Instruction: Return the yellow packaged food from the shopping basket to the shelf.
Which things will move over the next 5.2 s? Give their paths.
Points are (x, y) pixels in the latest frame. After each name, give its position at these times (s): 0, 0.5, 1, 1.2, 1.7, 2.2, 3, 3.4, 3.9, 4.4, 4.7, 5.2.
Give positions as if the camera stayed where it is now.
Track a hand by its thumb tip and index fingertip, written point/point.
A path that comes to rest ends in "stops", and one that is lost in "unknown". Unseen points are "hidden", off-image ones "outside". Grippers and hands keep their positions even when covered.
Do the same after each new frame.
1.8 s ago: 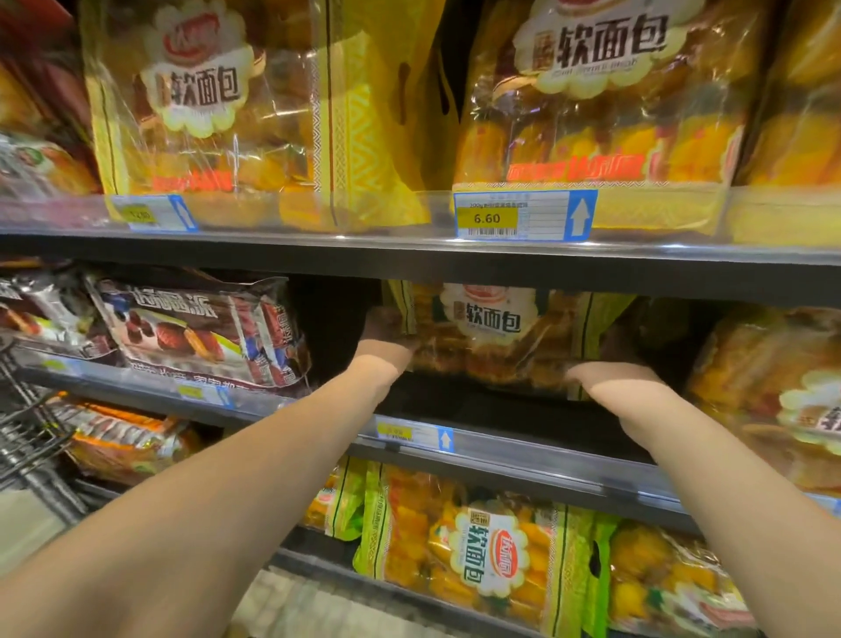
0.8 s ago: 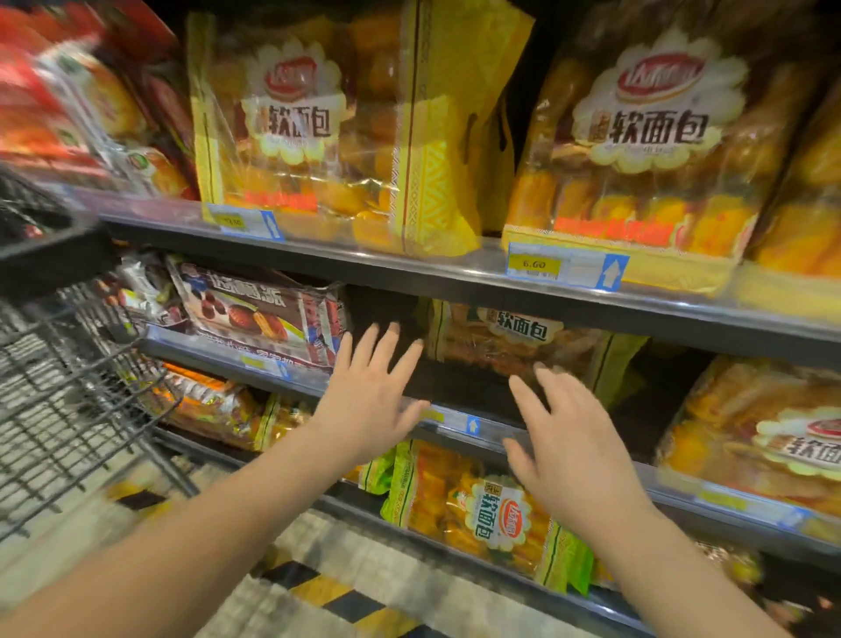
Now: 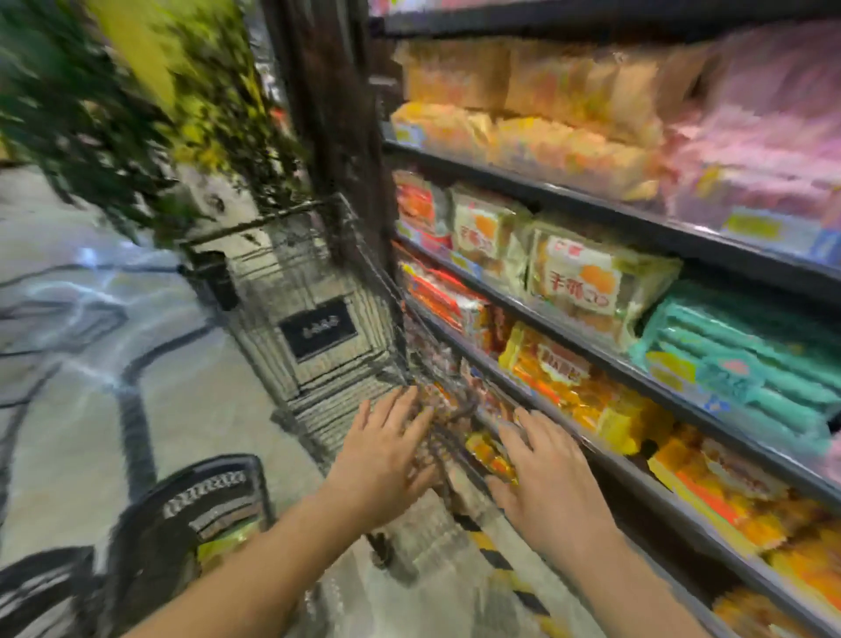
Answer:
yellow soft bread bag with green edges: (226, 546) (226, 546) (226, 546) (226, 546) (226, 546) (226, 546) (241, 583) (237, 583) (204, 560) (109, 475) (15, 382) outside
left hand: (436, 470)/(421, 420) (95, 600)/(62, 527) outside (2, 602)/outside (127, 563)/(93, 579) (211, 590)/(194, 624) (247, 611)/outside (245, 607)/(246, 634) (214, 588)/(207, 599) (77, 515)/(54, 524) outside outside
right hand: (488, 490)/(501, 428) (139, 559)/(146, 479) (48, 583)/(47, 521) (74, 543)/(70, 500) (152, 503)/(150, 491) (211, 538)/(205, 530) (231, 556)/(231, 533) (227, 556)/(230, 542) (198, 513)/(196, 511) (153, 421)/(153, 423) (87, 343)/(89, 345) (74, 230)/(68, 224)

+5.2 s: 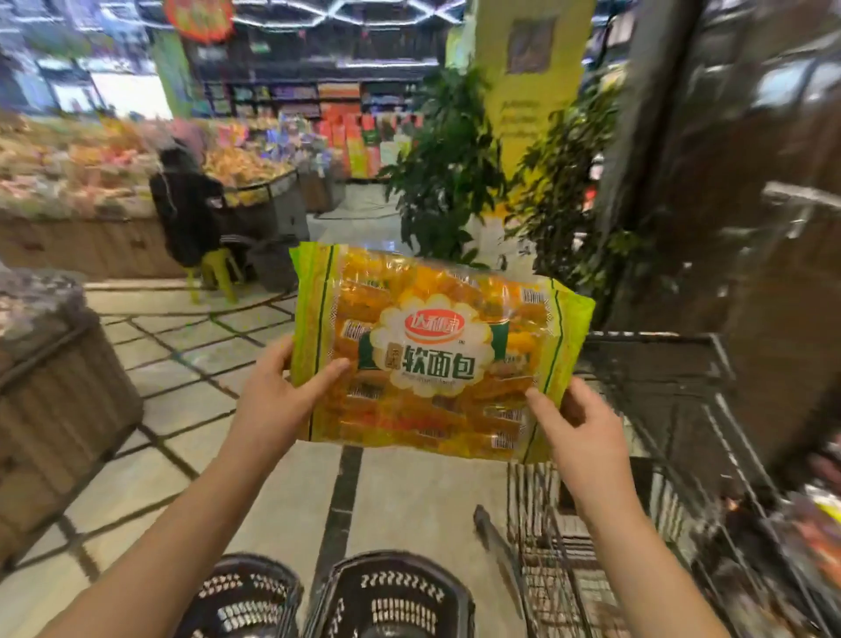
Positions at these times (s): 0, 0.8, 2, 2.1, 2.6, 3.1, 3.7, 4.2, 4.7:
yellow soft bread bag with green edges: (435, 353) hidden hidden hidden outside outside outside outside outside
left hand: (351, 362)/(337, 338) outside outside outside outside outside outside outside outside

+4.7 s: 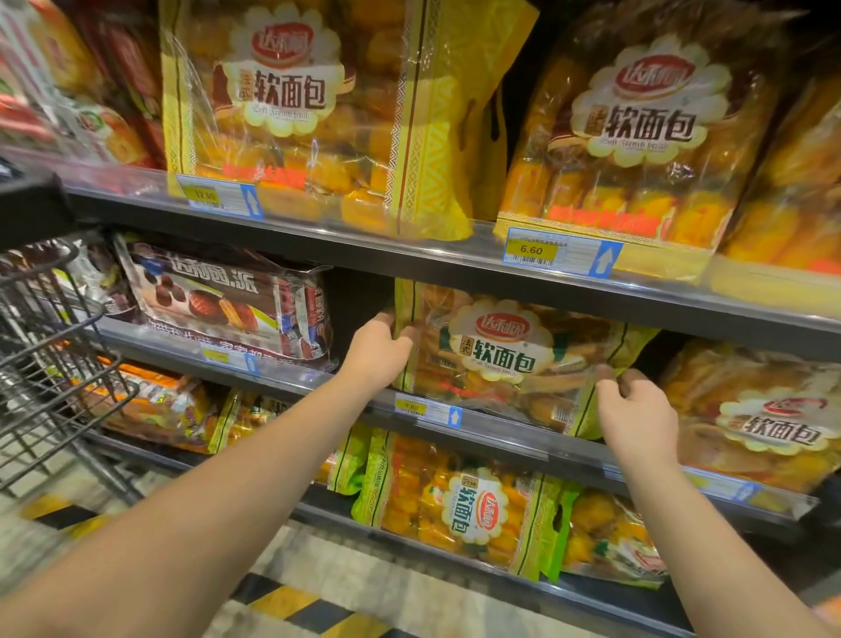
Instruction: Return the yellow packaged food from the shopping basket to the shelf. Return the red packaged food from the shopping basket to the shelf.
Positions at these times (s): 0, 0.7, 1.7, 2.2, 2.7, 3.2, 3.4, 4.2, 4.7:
yellow soft bread bag with green edges: (507, 358) (486, 353) stops
left hand: (412, 326)/(405, 316) (339, 255)/(327, 215) unknown
right hand: (607, 367)/(606, 398) (501, 323)/(515, 314) unknown

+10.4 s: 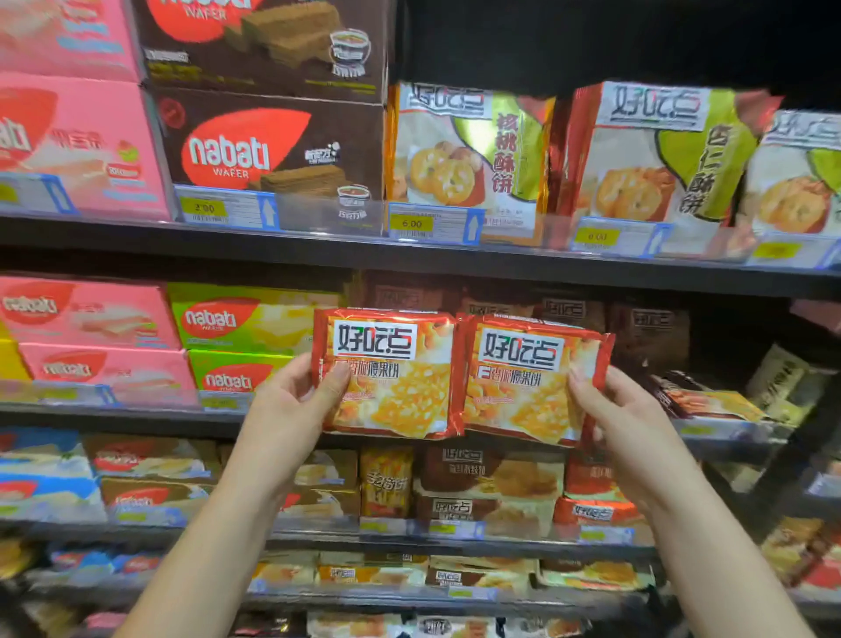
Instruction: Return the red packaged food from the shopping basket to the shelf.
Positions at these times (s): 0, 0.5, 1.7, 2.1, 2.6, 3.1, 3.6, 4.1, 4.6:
red cashew biscuit packet: (388, 374) (409, 356) (364, 360) (377, 366) (403, 366) (493, 342) (507, 313) (502, 324) (500, 327)
red cashew biscuit packet: (532, 381) (574, 340) (434, 330) (421, 312) (431, 303) hidden hidden hidden hidden
left hand: (349, 360)/(345, 345) (379, 345)/(362, 335) (327, 351)/(318, 341) (337, 356)/(330, 347) (366, 355)/(359, 347) (465, 334)/(441, 331) (456, 339)/(452, 338) (461, 353)/(458, 321) (464, 355)/(458, 342)
right hand: (571, 371)/(557, 362) (569, 329)/(560, 329) (444, 335)/(453, 347) (439, 323)/(444, 328) (481, 335)/(482, 345) (541, 337)/(538, 334) (548, 327)/(555, 329) (540, 340)/(535, 323) (531, 349)/(530, 328)

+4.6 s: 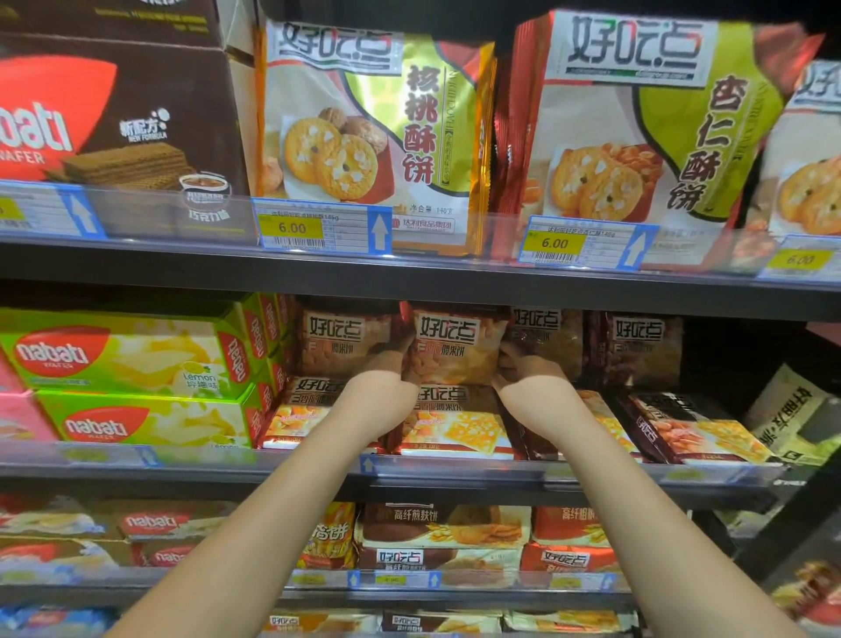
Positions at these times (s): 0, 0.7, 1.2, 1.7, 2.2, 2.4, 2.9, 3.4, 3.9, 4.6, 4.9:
left hand: (409, 380)/(406, 362) (403, 384)/(397, 397) (404, 385)/(381, 393) (103, 623)/(63, 537) unknown
right hand: (490, 372)/(491, 344) (496, 385)/(486, 348) (473, 384)/(486, 384) (191, 557)/(188, 471) unknown

